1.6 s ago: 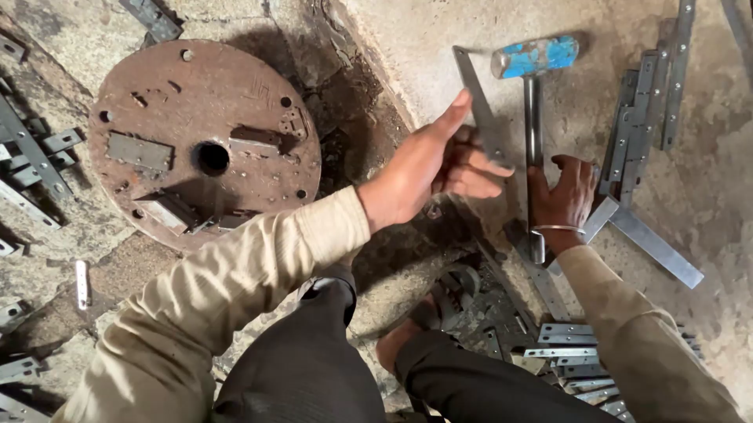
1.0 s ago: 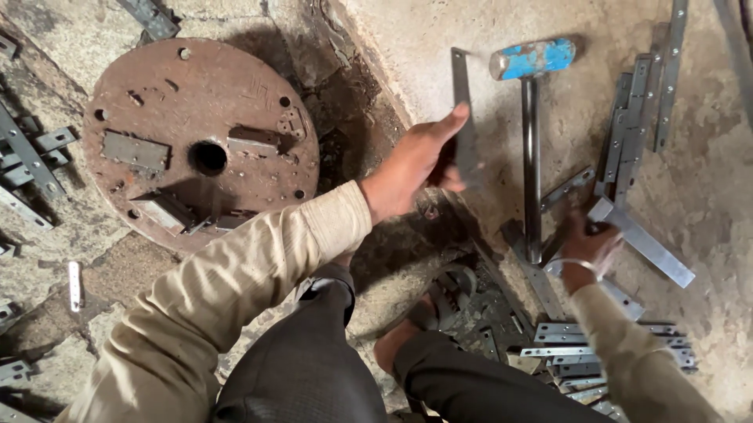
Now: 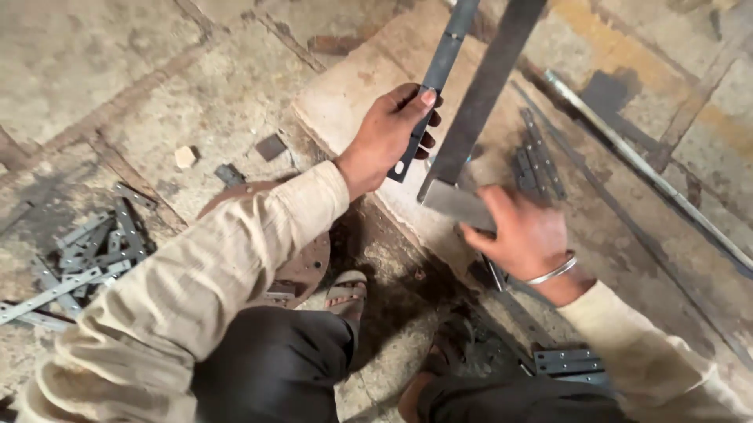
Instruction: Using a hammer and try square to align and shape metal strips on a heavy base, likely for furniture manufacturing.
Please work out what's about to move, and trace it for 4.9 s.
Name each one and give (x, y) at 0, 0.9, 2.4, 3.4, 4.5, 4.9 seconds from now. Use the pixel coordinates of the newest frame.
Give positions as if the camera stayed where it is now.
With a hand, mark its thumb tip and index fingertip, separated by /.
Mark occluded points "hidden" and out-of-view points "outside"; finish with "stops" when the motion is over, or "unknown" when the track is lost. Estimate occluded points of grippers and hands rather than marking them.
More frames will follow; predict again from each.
riveted grey metal strip with holes: (434, 80) (404, 50) (417, 54) (428, 41) (427, 36) (432, 45)
steel try square: (476, 106) (454, 83) (452, 81) (465, 71) (461, 65) (529, 80)
left hand: (432, 92)/(436, 110) (402, 93)/(413, 104) (409, 100)/(421, 112) (416, 94)/(426, 95) (412, 88)/(424, 106) (416, 75)/(447, 82)
right hand: (466, 224)/(485, 192) (447, 224)/(445, 184) (448, 230)/(444, 190) (449, 228)/(447, 189) (447, 228)/(443, 189) (460, 221)/(476, 179)

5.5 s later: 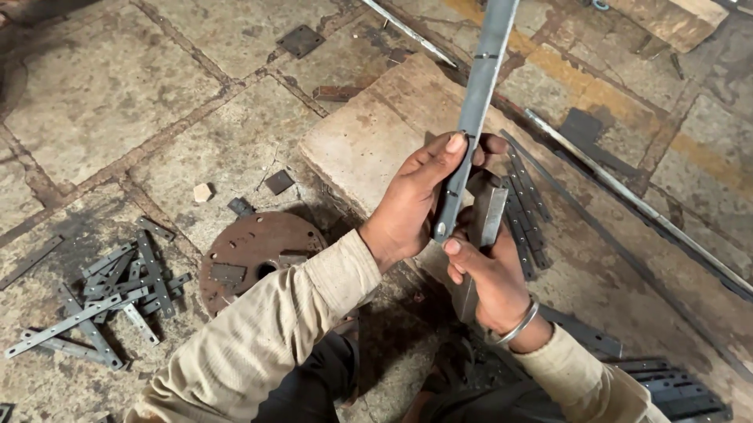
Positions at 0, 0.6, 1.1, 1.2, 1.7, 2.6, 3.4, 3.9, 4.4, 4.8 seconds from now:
riveted grey metal strip with holes: (475, 108) (472, 111) (442, 96) (431, 89) (431, 192) (459, 155) (468, 128) (432, 112) (410, 108) (406, 118)
steel try square: (485, 214) (490, 223) (485, 171) (493, 141) (457, 143) (395, 173) (493, 248) (469, 217) (554, 183) (527, 174)
left hand: (454, 137)/(484, 148) (452, 135)/(481, 154) (426, 113)/(453, 135) (421, 112)/(446, 125) (436, 166)/(459, 176) (454, 158)/(460, 187) (452, 148)/(461, 190) (424, 125)/(440, 165) (409, 121)/(424, 159) (406, 121)/(414, 160)
right hand: (448, 241)/(457, 220) (448, 254)/(457, 234) (471, 257)/(472, 231) (463, 260)/(481, 232) (445, 284)/(471, 242) (415, 311)/(439, 268) (454, 273)/(453, 263) (455, 279)/(456, 257) (456, 250)/(490, 236) (467, 226)/(478, 216)

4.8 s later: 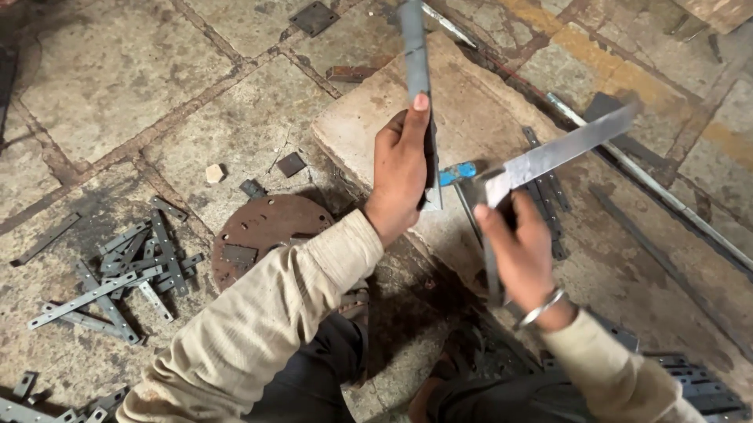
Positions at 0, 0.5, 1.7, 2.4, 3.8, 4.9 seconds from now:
riveted grey metal strip with holes: (420, 96) (390, 135) (372, 217) (374, 216) (419, 82) (461, 86)
blue-headed hammer with steel handle: (467, 207) (467, 207) (432, 182) (431, 193) (477, 196) (477, 196)
steel try square: (544, 159) (580, 235) (523, 201) (523, 201) (518, 99) (490, 136)
left hand: (419, 99)/(426, 140) (394, 145)/(398, 156) (394, 212)/(399, 215) (394, 210)/(397, 214) (434, 79)/(433, 102) (480, 92)/(480, 101)
right hand: (477, 211)/(489, 202) (519, 263)/(539, 270) (470, 235)/(475, 243) (460, 237)/(471, 248) (491, 194)/(519, 163) (478, 276)/(477, 231)

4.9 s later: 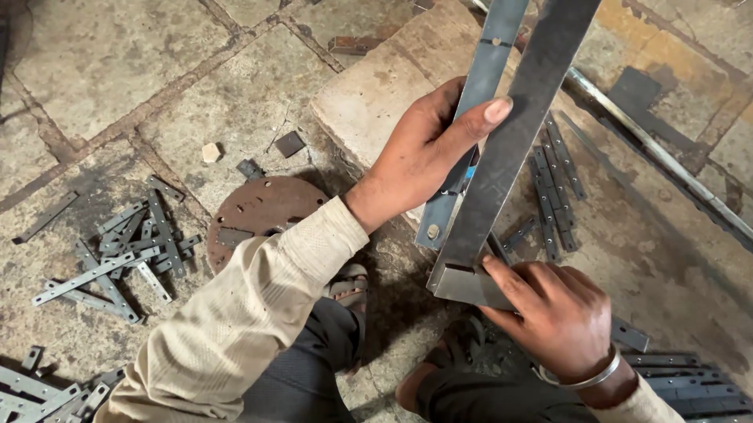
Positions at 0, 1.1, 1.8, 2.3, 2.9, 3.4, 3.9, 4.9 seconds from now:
riveted grey metal strip with holes: (478, 96) (484, 72) (473, 78) (469, 84) (474, 76) (478, 62) (449, 60) (487, 75)
steel try square: (508, 147) (501, 133) (490, 124) (482, 134) (489, 119) (495, 113) (504, 113) (506, 111)
left hand: (500, 110)/(499, 112) (481, 103)/(485, 121) (467, 104)/(466, 138) (469, 115)/(474, 129) (461, 98)/(438, 144) (462, 97)/(442, 144) (434, 73)/(454, 92) (475, 98)/(468, 115)
right hand: (485, 302)/(487, 256) (478, 303)/(480, 258) (470, 293)/(472, 252) (467, 294)/(468, 250) (468, 288)/(468, 251) (468, 288)/(469, 249) (470, 290)/(476, 244) (473, 292)/(474, 246)

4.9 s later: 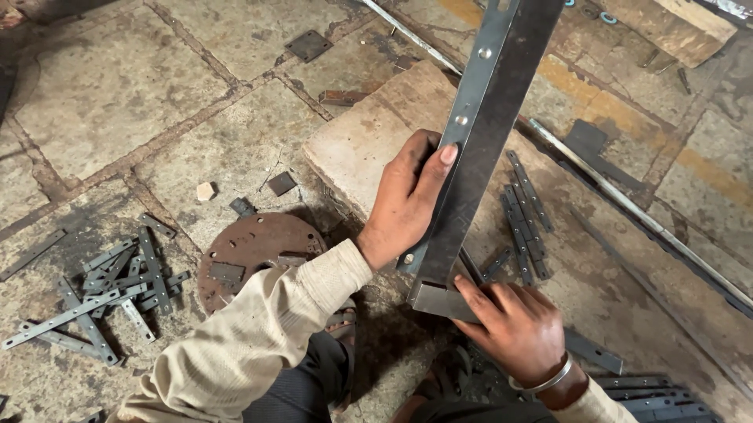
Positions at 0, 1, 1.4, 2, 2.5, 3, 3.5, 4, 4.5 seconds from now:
riveted grey metal strip with holes: (459, 129) (450, 146) (450, 147) (447, 139) (448, 140) (446, 143) stops
steel try square: (479, 159) (467, 177) (467, 177) (469, 167) (470, 166) (466, 174) stops
left hand: (450, 147)/(446, 160) (445, 157)/(437, 171) (444, 157)/(437, 170) (442, 150)/(436, 163) (440, 151)/(438, 162) (442, 154)/(435, 171) stops

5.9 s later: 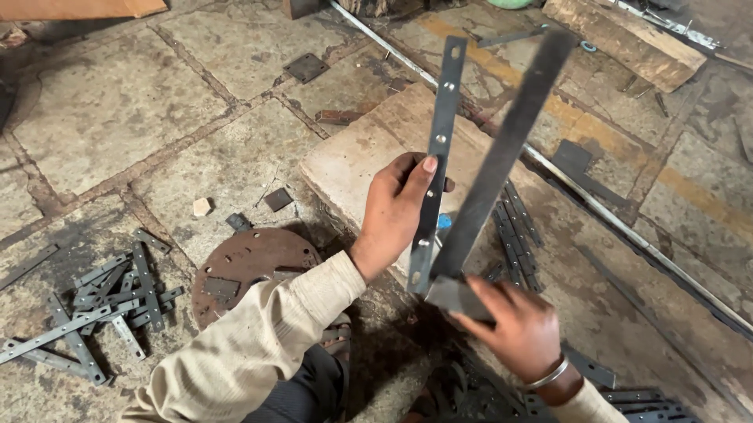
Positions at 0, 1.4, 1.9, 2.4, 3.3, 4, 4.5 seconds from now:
riveted grey metal strip with holes: (437, 165) (464, 177) (469, 174) (469, 174) (437, 186) (421, 234) (377, 282)
steel try square: (487, 188) (504, 208) (495, 229) (493, 229) (534, 262) (531, 256) (531, 256)
left hand: (431, 160)/(441, 173) (443, 151)/(464, 168) (425, 125)/(470, 162) (421, 126)/(469, 162) (425, 169)/(439, 177) (415, 242)/(415, 241) (362, 303)/(348, 308)
right hand: (458, 313)/(471, 274) (487, 285)/(497, 260) (487, 286)/(500, 260) (487, 287)/(499, 261) (507, 295)/(523, 296) (431, 258)/(434, 257) (401, 269)/(393, 265)

